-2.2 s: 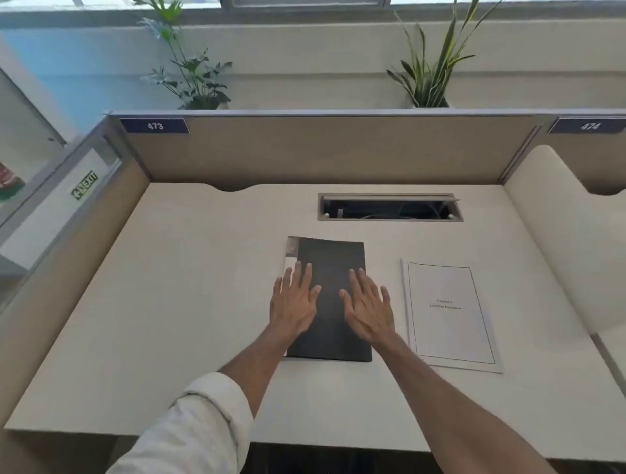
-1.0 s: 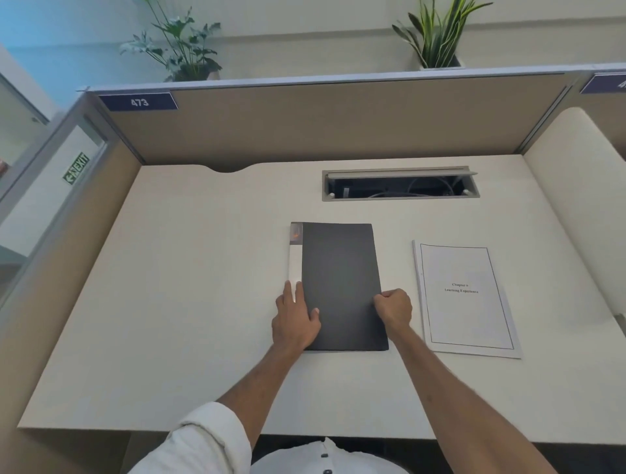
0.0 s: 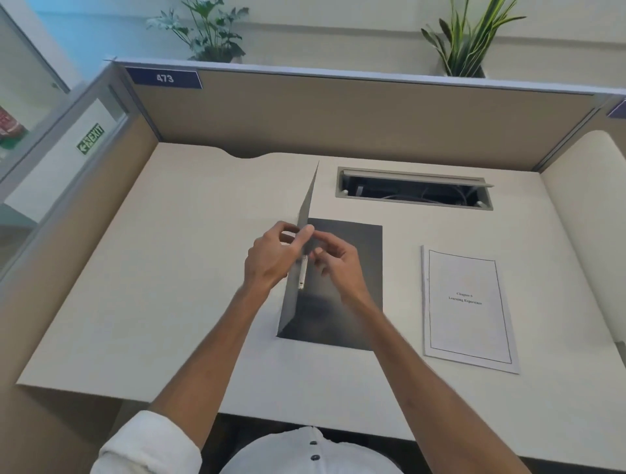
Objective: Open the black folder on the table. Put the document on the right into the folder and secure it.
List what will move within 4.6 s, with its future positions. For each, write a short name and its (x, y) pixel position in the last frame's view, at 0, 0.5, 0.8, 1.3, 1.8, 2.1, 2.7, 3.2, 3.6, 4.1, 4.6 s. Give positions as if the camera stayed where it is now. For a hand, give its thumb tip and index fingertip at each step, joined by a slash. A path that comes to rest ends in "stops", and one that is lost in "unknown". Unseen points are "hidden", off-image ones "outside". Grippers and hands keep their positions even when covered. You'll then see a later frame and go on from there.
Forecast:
black folder: (328, 290) (286, 273) stops
left hand: (310, 226)/(300, 232) (206, 245)/(207, 218) (212, 265)/(200, 232) (269, 273)/(264, 245) (296, 280)/(294, 248) (295, 281)/(292, 248) (298, 272)/(295, 249) (297, 263)/(300, 260) (295, 245)/(302, 238) (294, 255)/(301, 235) (345, 261)/(347, 241)
right hand: (319, 251)/(309, 236) (304, 300)/(301, 269) (302, 300)/(305, 268) (301, 299)/(308, 269) (319, 285)/(331, 258) (319, 284)/(331, 258) (320, 285)/(332, 259) (321, 284)/(332, 259) (321, 285)/(332, 259) (320, 285)/(332, 259) (359, 287)/(368, 262)

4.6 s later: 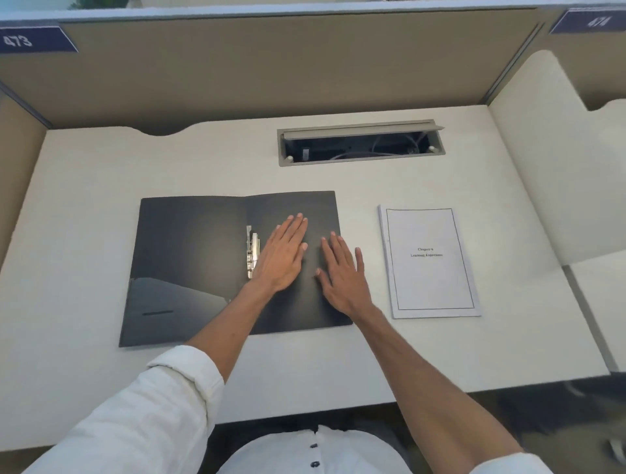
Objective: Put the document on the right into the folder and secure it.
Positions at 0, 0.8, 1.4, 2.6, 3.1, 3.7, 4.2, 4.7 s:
white printed document: (428, 260) (430, 262) (429, 261) (318, 249) (299, 258) stops
left hand: (302, 242)/(302, 218) (401, 273)/(392, 251) (401, 276)/(391, 252) (274, 276)/(271, 266) (252, 286)/(254, 276) stops
right hand: (321, 267)/(328, 237) (463, 272)/(482, 262) (466, 265)/(466, 261) (351, 252)/(349, 246) (329, 257)/(331, 257) (336, 253)/(339, 261) (338, 255)/(343, 250) (340, 255)/(341, 249)

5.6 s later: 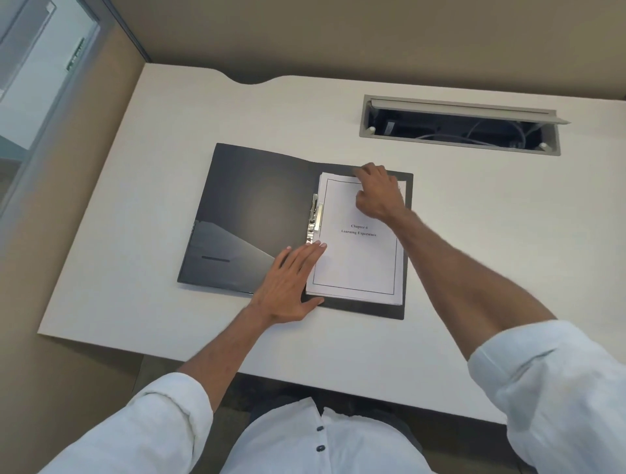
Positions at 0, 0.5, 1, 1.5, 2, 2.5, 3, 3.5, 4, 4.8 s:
left hand: (323, 299)/(321, 246) (322, 293)/(317, 246) (321, 292)/(315, 247) (294, 253)/(299, 248) (299, 259)/(305, 254) (300, 259)/(306, 253) (300, 261)/(306, 255) (294, 240)/(293, 227) (302, 210)/(303, 192) (306, 201)/(310, 191)
right hand: (368, 194)/(358, 175) (358, 189)/(352, 178) (362, 187)/(356, 167) (407, 253)/(403, 240) (416, 259)/(405, 246) (412, 268)/(402, 259) (411, 269)/(404, 260) (376, 247)/(378, 228) (341, 251)/(342, 216) (340, 251)/(341, 216)

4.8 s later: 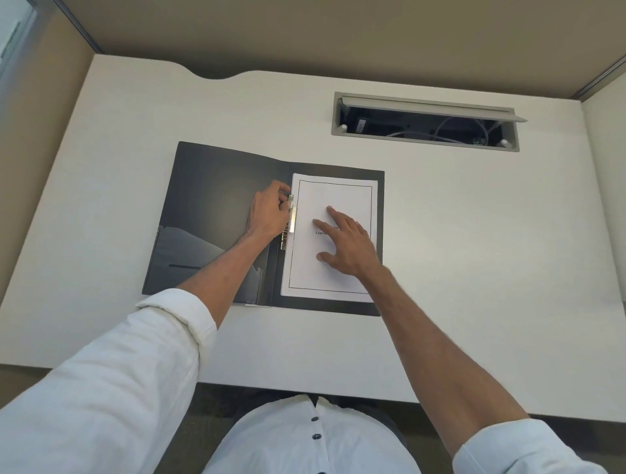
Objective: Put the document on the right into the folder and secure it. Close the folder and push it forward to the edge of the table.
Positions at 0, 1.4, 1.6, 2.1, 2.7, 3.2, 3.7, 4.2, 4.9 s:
black folder: (272, 228) (272, 228) (272, 228) (272, 228) (272, 228) (271, 232) (263, 234) (277, 259) (359, 254)
left hand: (281, 202)/(284, 191) (286, 240)/(260, 205) (287, 242)/(263, 207) (288, 242)/(263, 207) (288, 243)/(266, 209) (188, 229)/(158, 207) (168, 224)/(159, 202) (187, 191)/(203, 166) (349, 247)/(347, 218)
right hand: (318, 252)/(317, 217) (320, 252)/(318, 218) (320, 252)/(318, 218) (320, 252)/(317, 218) (323, 254)/(321, 220) (272, 251)/(264, 220) (247, 263)/(239, 228) (244, 223)/(245, 211) (405, 239)/(401, 226)

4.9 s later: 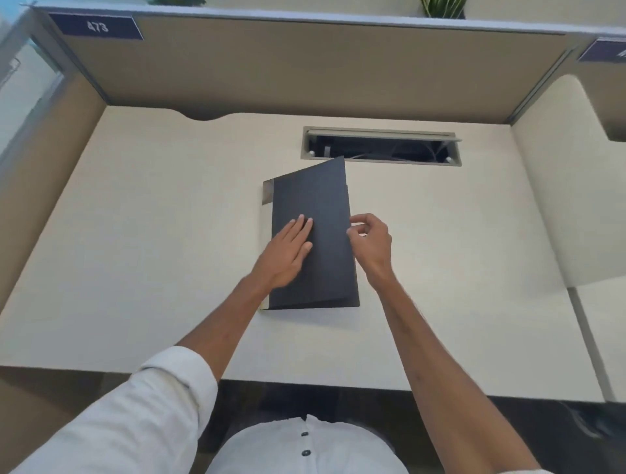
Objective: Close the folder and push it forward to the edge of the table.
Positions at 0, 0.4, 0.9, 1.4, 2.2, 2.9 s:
black folder: (313, 241) (308, 242) (294, 238) (248, 214) (241, 156) (244, 146)
left hand: (308, 241)/(307, 218) (291, 257)/(290, 230) (271, 261)/(268, 233) (229, 238)/(226, 212) (218, 179)/(220, 157) (223, 169)/(225, 147)
right hand: (354, 230)/(351, 221) (333, 260)/(345, 237) (299, 264)/(309, 236) (256, 239)/(265, 212) (244, 182)/(256, 160) (247, 171)/(259, 151)

